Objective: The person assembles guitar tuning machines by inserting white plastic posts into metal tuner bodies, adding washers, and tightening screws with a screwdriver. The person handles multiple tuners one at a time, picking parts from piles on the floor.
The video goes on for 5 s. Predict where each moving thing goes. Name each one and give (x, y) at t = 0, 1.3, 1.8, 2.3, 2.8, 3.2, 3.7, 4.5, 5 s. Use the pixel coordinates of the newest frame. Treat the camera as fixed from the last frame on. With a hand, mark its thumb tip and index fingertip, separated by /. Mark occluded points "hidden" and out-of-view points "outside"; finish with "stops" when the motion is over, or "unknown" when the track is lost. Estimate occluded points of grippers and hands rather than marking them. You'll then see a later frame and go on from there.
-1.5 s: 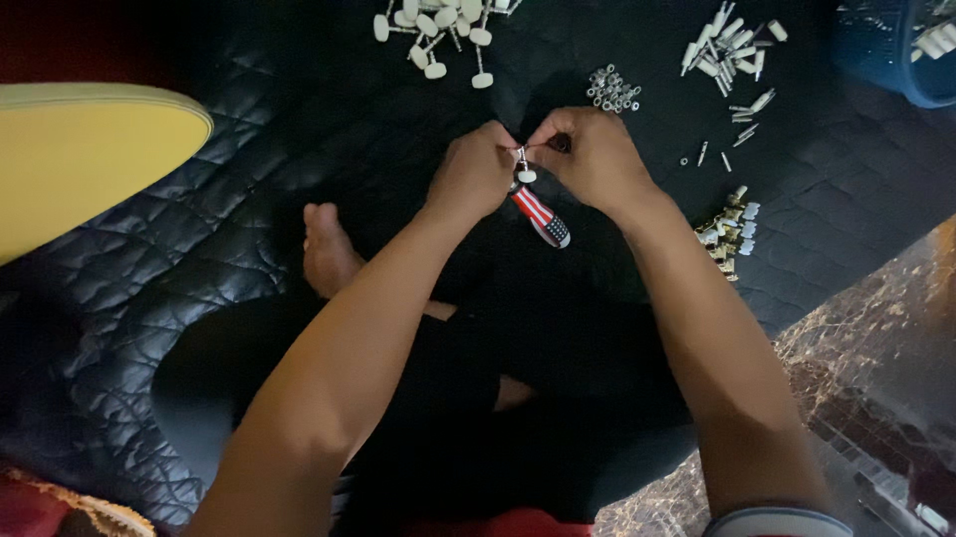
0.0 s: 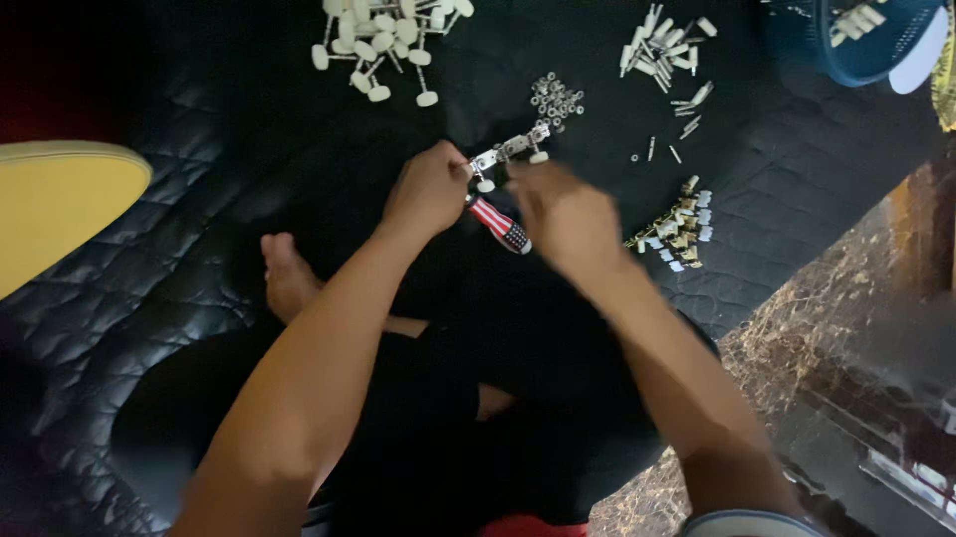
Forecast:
metal guitar tuner strip with white knobs: (508, 151) (510, 150) (508, 149) (507, 149) (497, 152) (482, 161) stops
right hand: (514, 189)/(517, 182) (602, 134)/(599, 126) (611, 148)/(608, 151) (597, 123)/(597, 119) (499, 166)/(491, 160) (491, 162)/(481, 163) (482, 162)/(482, 171) (485, 154)/(478, 158) (487, 145)/(479, 157)

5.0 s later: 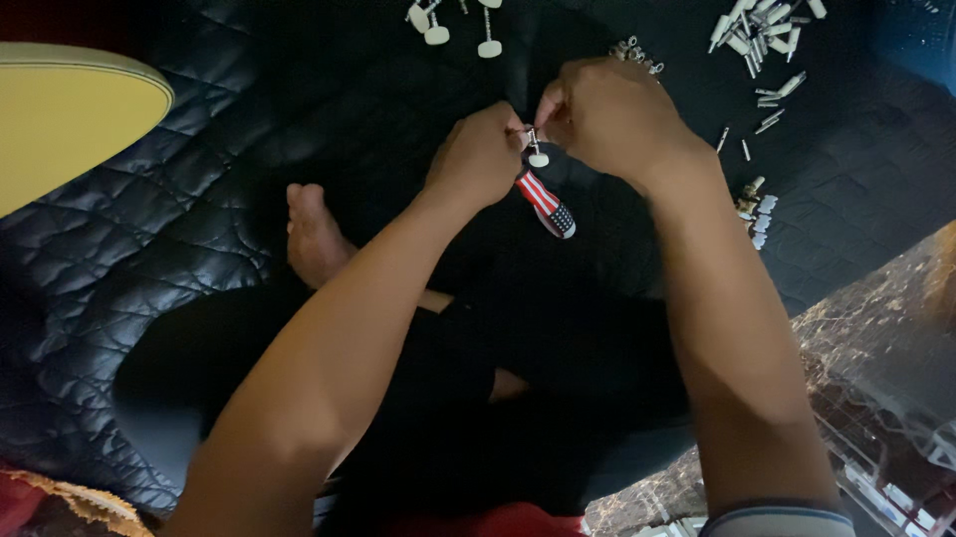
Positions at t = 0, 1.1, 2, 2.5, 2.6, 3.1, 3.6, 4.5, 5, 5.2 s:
metal guitar tuner strip with white knobs: (539, 142) (537, 142) (535, 143) (565, 129) stops
American flag pattern screwdriver: (545, 203) (545, 203) (545, 203) (545, 203) (533, 202) (611, 203) (587, 188) stops
right hand: (553, 121)/(541, 132) (542, 132)/(539, 138) (548, 126)/(541, 137) (536, 230)/(568, 207) (537, 227)/(549, 204) (613, 230)/(617, 192) (591, 213)/(589, 177) stops

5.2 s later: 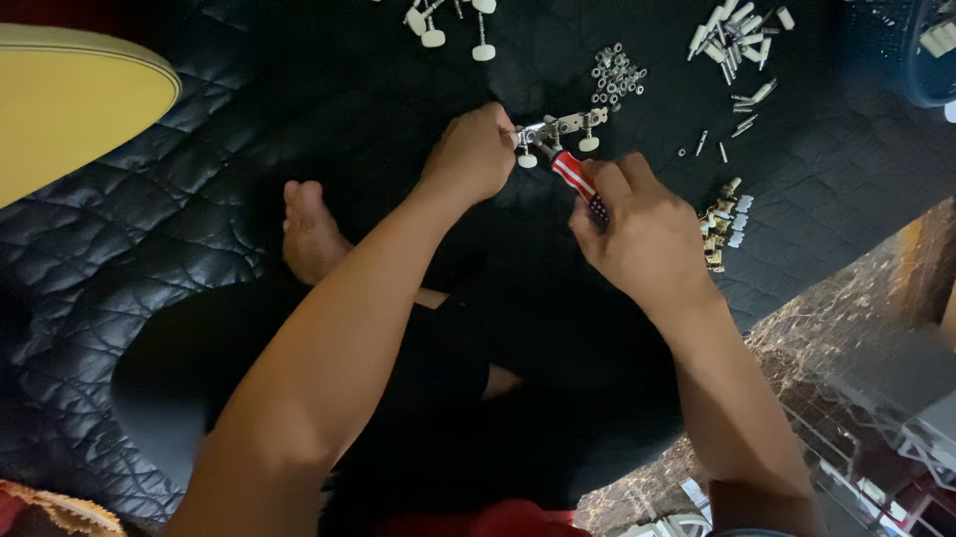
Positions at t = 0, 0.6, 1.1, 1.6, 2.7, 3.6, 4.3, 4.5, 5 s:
American flag pattern screwdriver: (577, 179) (569, 154) (567, 134) (572, 143) (568, 133) (559, 137) (571, 127) (565, 131) (574, 131)
right hand: (584, 204)/(585, 171) (580, 188)/(583, 142) (561, 147)/(579, 135) (560, 166)/(572, 113) (575, 166)/(578, 99) (549, 136)/(582, 114) (576, 120)/(617, 103) (573, 136)/(579, 104) (566, 130)/(604, 117)

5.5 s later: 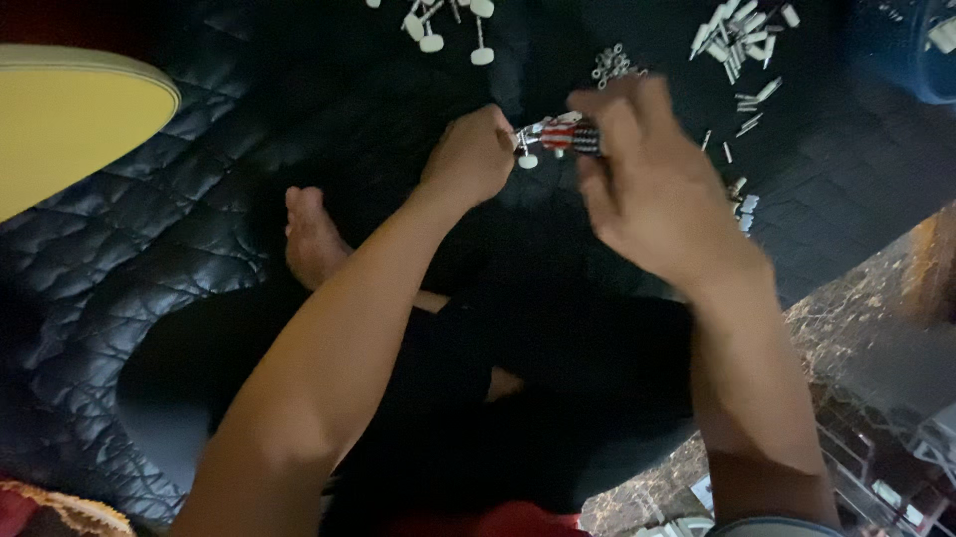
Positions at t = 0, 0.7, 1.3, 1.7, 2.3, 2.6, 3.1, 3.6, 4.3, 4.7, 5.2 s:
metal guitar tuner strip with white knobs: (551, 127) (553, 129) (555, 131) (553, 129) (552, 133) (552, 133) (553, 134) (555, 137) (557, 140) (561, 144) (570, 149)
American flag pattern screwdriver: (569, 137) (569, 140) (571, 147) (567, 142) (567, 147) (557, 149) (565, 150) (570, 158) (571, 165) (648, 173) (694, 167)
left hand: (507, 131)/(512, 139) (508, 133)/(519, 150) (511, 134)/(521, 148) (510, 137)/(519, 146) (509, 136)/(517, 151) (504, 140)/(515, 158) (506, 139)/(517, 153) (510, 147)/(515, 151) (508, 141)/(517, 148) (512, 144)/(515, 160) (521, 151)/(524, 148)
right hand: (585, 168)/(580, 109) (591, 164)/(575, 114) (569, 172)/(572, 106) (580, 166)/(574, 105) (559, 168)/(576, 113) (564, 149)/(602, 133) (574, 168)/(578, 134) (557, 174)/(603, 164) (571, 186)/(595, 159) (655, 193)/(675, 171) (701, 171)/(717, 155)

